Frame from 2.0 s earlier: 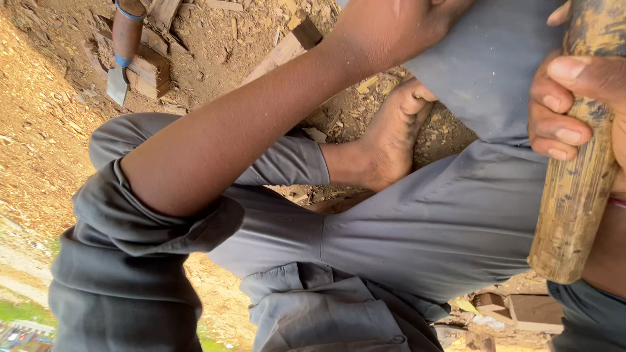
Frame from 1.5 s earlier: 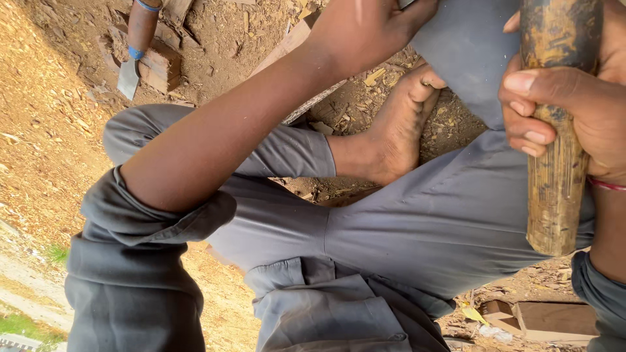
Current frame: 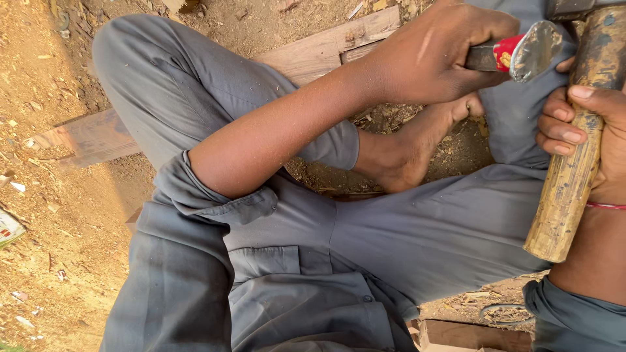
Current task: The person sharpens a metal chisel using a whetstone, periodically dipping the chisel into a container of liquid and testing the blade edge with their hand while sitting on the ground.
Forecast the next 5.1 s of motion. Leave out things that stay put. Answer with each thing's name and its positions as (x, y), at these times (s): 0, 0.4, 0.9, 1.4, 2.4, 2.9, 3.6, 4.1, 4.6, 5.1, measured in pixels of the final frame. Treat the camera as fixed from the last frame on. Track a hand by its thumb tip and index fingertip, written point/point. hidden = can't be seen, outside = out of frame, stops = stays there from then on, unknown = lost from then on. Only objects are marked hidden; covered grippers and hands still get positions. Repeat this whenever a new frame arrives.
wooden-handled hammer: (585, 117) outside hidden hidden hidden hidden hidden hidden hidden hidden
narrow steel chisel with red tape: (479, 58) (421, 38) (292, 37) (263, 32) (135, 118) (123, 123) hidden hidden (105, 121) (105, 121)
green and white paint can: (8, 227) (8, 227) (8, 227) hidden hidden hidden (22, 344) (36, 341) (90, 290) (109, 249)
dark grey rectangular whetstone: hidden hidden hidden hidden hidden hidden hidden outside (75, 335) (75, 293)
left hand: (517, 84)/(506, 58) (423, 66)/(421, 16) (287, 59)/(277, 57) (201, 189)/(114, 205) (170, 275)/(170, 292) (163, 303)/(170, 317) (179, 311)/(184, 312) (189, 299)/(189, 308) (153, 296)/(158, 309) (159, 281)/(160, 301)
right hand: (585, 90)/(570, 70) (510, 17)/(480, 8) (303, 42)/(308, 10) (265, 100)/(264, 67) (198, 175)/(133, 151) (200, 179)/(132, 155) (4, 348)/outside outside (97, 320)/(94, 323) (115, 296)/(106, 299)

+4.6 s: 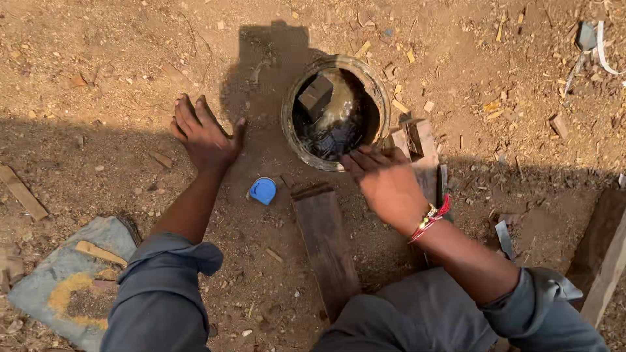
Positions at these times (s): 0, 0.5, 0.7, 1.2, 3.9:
green and white paint can: (335, 113) (381, 166) (394, 160) stops
dark grey rectangular whetstone: (316, 97) (404, 171) (405, 184) (404, 184) outside
left hand: (243, 121)/(200, 102) (251, 126)/(211, 107) (252, 130)/(211, 110) (255, 128)/(214, 108) (389, 297)/(379, 291)
right hand: (365, 176)/(348, 155) (402, 225)/(393, 206) (396, 200)/(413, 175) (404, 213)/(422, 176) outside

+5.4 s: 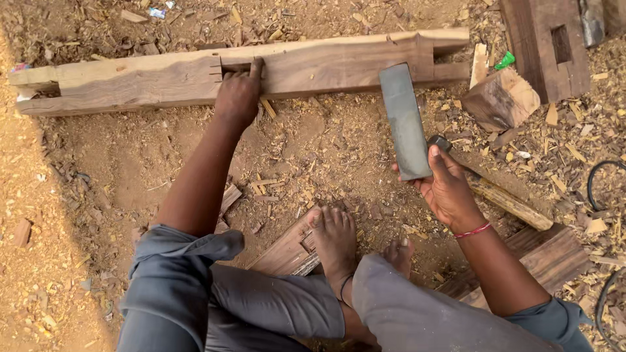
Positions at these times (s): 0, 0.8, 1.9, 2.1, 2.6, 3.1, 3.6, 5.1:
wide chisel with wooden handle and blue rings: (155, 255) (155, 255) (155, 255) (119, 290) (307, 223) (372, 226) (373, 238) (376, 234)
dark grey rectangular whetstone: (405, 121) (319, 182) (303, 199) stops
long pale-edged wooden beam with mortise and notched ends: (241, 74) (216, 179) (211, 168) stops
left hand: (246, 89)/(258, 53) (226, 194)/(232, 159) (186, 218)/(177, 193) (196, 244)/(181, 218) (333, 309)/(365, 284) (209, 259)/(165, 235) (387, 242)/(382, 206) (392, 201)/(388, 196)
right hand: (436, 143)/(414, 140) (352, 183)/(340, 186) (343, 199)/(348, 197) (341, 206)/(340, 199) (323, 236)/(302, 211) (363, 231)/(365, 184) (385, 248)/(373, 234) (385, 220)/(381, 226)

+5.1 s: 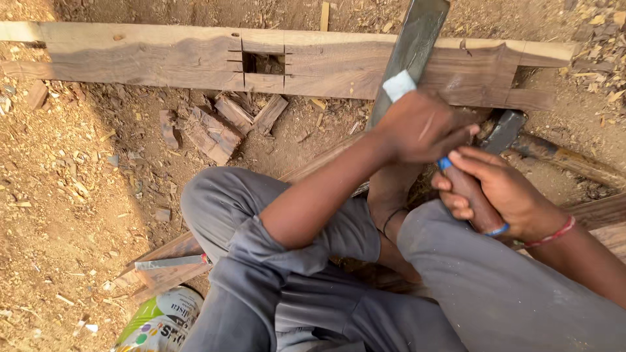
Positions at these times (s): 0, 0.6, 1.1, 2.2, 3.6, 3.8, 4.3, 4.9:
wide chisel with wooden handle and blue rings: (443, 162) (447, 177) (452, 160) (440, 189) (404, 101) (391, 130) (390, 118) (386, 69)
dark grey rectangular whetstone: (409, 59) (409, 59) (407, 65) (338, 33) stops
left hand: (475, 124)/(468, 120) (467, 146)/(460, 139) (416, 35)/(404, 21) (465, 163)/(444, 161) (433, 69)/(417, 66) (429, 68)/(414, 71) (423, 60)/(408, 66) (417, 36)/(403, 45)
right hand: (458, 147)/(450, 154) (461, 169)/(449, 178) (471, 158)/(446, 131) (454, 174)/(439, 179) (413, 103)/(400, 103) (403, 118)/(392, 118) (394, 99)/(385, 106) (400, 65)/(389, 66)

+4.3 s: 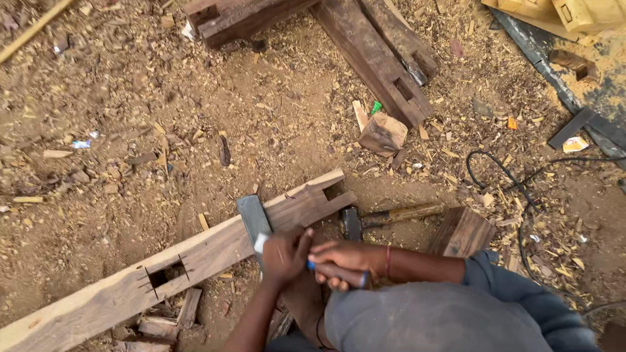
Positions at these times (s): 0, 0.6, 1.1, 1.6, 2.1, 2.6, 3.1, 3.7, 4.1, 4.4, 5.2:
wide chisel with wooden handle and blue rings: (311, 265) (294, 236) (304, 256) (310, 271) (314, 264) (301, 243) (311, 246) (327, 283) (332, 270) (308, 247) (301, 242)
left hand: (311, 225)/(305, 229) (301, 211)/(297, 217) (304, 222)/(298, 229) (305, 230)/(302, 232) (308, 229)/(303, 232) (305, 226)/(299, 227) (316, 232)/(308, 236) (321, 241)/(315, 247) (328, 235)/(319, 238) (314, 216)/(307, 218) (308, 206)/(299, 220)
right hand: (307, 250)/(305, 256) (301, 229)/(295, 229) (307, 247)/(306, 255) (309, 256)/(306, 261) (309, 251)/(310, 254) (307, 241)/(308, 247) (323, 247)/(320, 253) (322, 266)/(322, 277) (331, 256)/(333, 262) (317, 240)/(316, 245) (308, 234)/(306, 241)

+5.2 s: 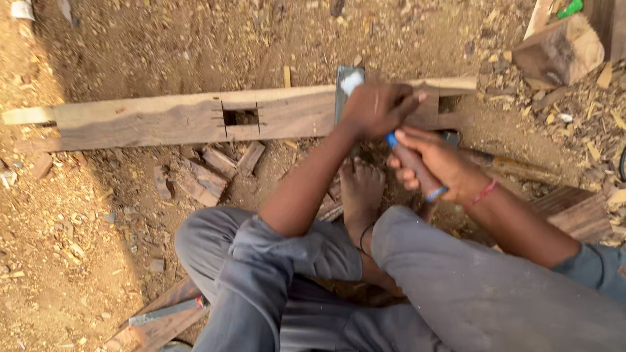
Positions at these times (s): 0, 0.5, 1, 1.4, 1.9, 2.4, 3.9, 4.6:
wide chisel with wooden handle and blue rings: (391, 139) (396, 174) (380, 178) (374, 180) (368, 148) (365, 125) (368, 166) (370, 159)
left hand: (423, 99)/(398, 113) (409, 126)/(401, 126) (397, 131)/(385, 127) (392, 130)/(379, 133) (384, 132)/(371, 132) (386, 103)/(374, 105) (386, 125)/(374, 125) (392, 124)/(379, 123)
right hand: (405, 134)/(397, 141) (401, 156)/(390, 163) (389, 166)/(384, 173) (380, 162)/(374, 169) (378, 148)/(373, 153) (374, 125)/(367, 131) (380, 149)/(376, 157) (379, 149)/(372, 159)

